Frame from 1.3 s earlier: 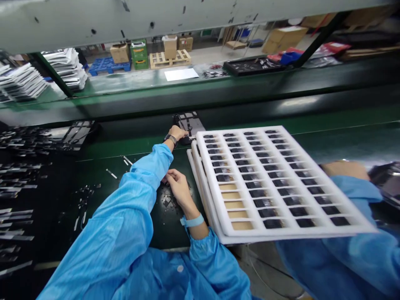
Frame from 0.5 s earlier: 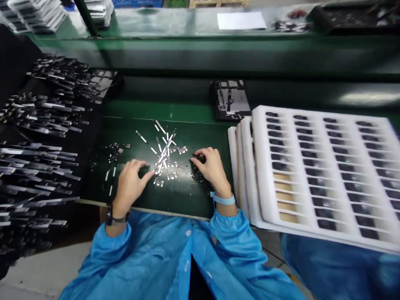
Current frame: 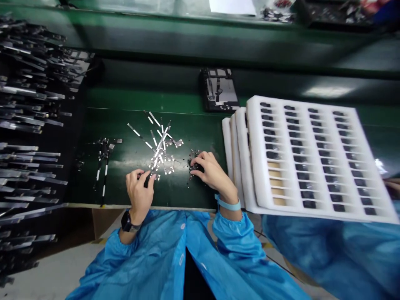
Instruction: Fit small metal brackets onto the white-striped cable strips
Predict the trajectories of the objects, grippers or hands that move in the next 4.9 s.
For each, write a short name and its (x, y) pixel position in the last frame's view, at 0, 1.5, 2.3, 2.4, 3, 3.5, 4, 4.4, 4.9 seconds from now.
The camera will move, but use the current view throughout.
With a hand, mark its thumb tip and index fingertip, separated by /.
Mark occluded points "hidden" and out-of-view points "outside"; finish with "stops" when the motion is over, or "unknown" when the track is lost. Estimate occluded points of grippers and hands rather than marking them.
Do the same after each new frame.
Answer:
white-striped cable strip: hidden (148, 133) (143, 126) (146, 139) (155, 131) (161, 128) (171, 164) stops
left hand: (153, 175)/(151, 172) (155, 130)/(155, 130) (148, 130)/(149, 128) (149, 129)/(148, 124) (155, 127)/(149, 128) (152, 124)/(154, 124) (165, 150)/(164, 142) (179, 156)/(178, 152) (177, 156)/(177, 154)
right hand: (190, 171)/(190, 168) (182, 147)/(184, 143) (184, 147)/(183, 146) unknown

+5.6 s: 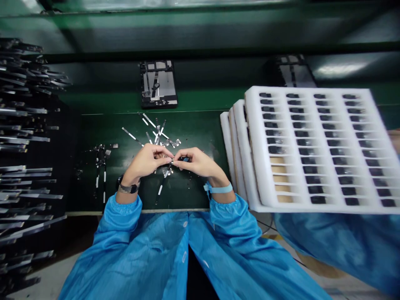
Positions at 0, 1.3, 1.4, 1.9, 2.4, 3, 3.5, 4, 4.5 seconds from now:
white-striped cable strip: (166, 172) (158, 151) (155, 156) (158, 154) (154, 153) (142, 155) (163, 148) (162, 161) (163, 156)
left hand: (173, 160)/(174, 159) (156, 140)/(155, 139) (155, 142)/(156, 141) (150, 148)/(154, 141) (144, 145)/(148, 141) (131, 146)/(141, 142) (163, 148)/(162, 143) (170, 153)/(171, 149) (159, 156)/(163, 163)
right hand: (171, 164)/(174, 166) (178, 168)/(179, 172) (178, 166)/(180, 171) (185, 155)/(186, 152) (186, 151)/(188, 153) (184, 154)/(186, 153) (170, 154)/(173, 153) (170, 159)/(171, 161) (176, 162)/(177, 165)

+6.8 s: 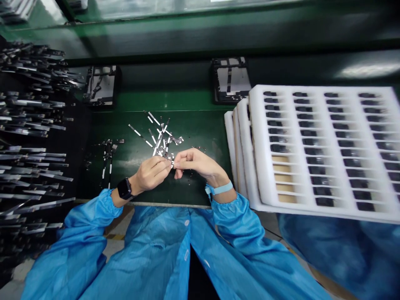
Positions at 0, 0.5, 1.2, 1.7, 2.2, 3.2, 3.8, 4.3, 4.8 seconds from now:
white-striped cable strip: (171, 163) (169, 163) (171, 161) (189, 88) (180, 90) (152, 95) stops
left hand: (169, 168)/(173, 172) (168, 170)/(172, 174) (171, 168)/(173, 173) (188, 90)/(193, 85) (213, 87)/(216, 85) (176, 103)/(170, 112) (129, 157)/(131, 159) (112, 173)/(103, 169) (104, 167)/(107, 164)
right hand: (172, 167)/(176, 169) (172, 167)/(173, 168) (173, 165)/(173, 166) (189, 141)/(187, 144) (190, 143)/(191, 145) (188, 145)/(189, 144) (182, 148)/(184, 147) (190, 160)/(194, 156) (198, 156)/(201, 161)

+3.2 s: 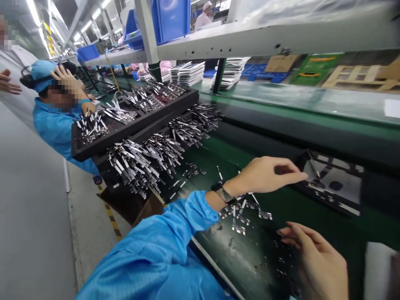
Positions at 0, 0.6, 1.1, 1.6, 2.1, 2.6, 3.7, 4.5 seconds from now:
left hand: (318, 179)/(298, 180) (220, 183)/(219, 186) (183, 182)/(180, 174) (182, 174)/(185, 174) (195, 167)/(191, 162) (221, 207)/(219, 201) (248, 186)/(245, 180) (256, 178)/(250, 174)
right hand: (287, 223)/(286, 223) (278, 219)/(276, 222) (274, 242)/(282, 243) (289, 249)/(290, 258) (285, 254)/(293, 251) (284, 228)/(286, 230) (277, 220)/(275, 220) (290, 216)/(286, 216)

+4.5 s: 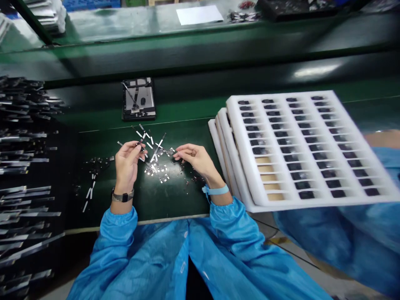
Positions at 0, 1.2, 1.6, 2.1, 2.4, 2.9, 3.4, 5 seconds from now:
white-striped cable strip: (139, 148) (131, 159) (157, 176) (130, 153) (155, 153) (162, 157) (162, 154) (129, 150)
left hand: (141, 146)/(138, 144) (132, 159)/(131, 152) (161, 165)/(162, 161) (131, 150)/(127, 142) (153, 153)/(148, 150) (164, 158)/(158, 156) (165, 158)/(159, 156) (131, 148)/(122, 146)
right hand: (177, 153)/(176, 152) (175, 157)/(177, 158) (166, 168)/(167, 170) (191, 149)/(191, 150) (165, 164)/(166, 166) (165, 164)/(167, 167) (167, 164)/(168, 167) (256, 153)/(262, 154)

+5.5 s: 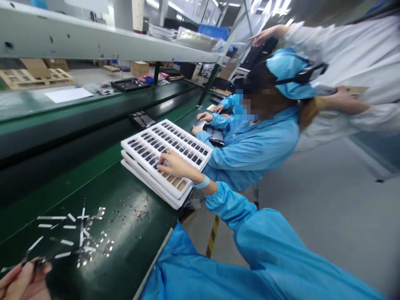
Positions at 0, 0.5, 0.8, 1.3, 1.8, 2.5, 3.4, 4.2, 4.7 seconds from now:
white-striped cable strip: (30, 265) (35, 258) (37, 261) (66, 257) (126, 263) (126, 258) (122, 254) (112, 244) (60, 259)
small black oval module: hidden (158, 164) (133, 188) (125, 191) (125, 191) (125, 191) (125, 191) hidden hidden
small black oval module: hidden hidden hidden hidden hidden (155, 164) hidden (126, 184) (115, 186)
right hand: (158, 167)/(159, 165) (160, 164)/(159, 164) (143, 190)/(139, 194) (145, 147)/(145, 148) (156, 166)/(160, 165) (155, 167)/(154, 164) unknown

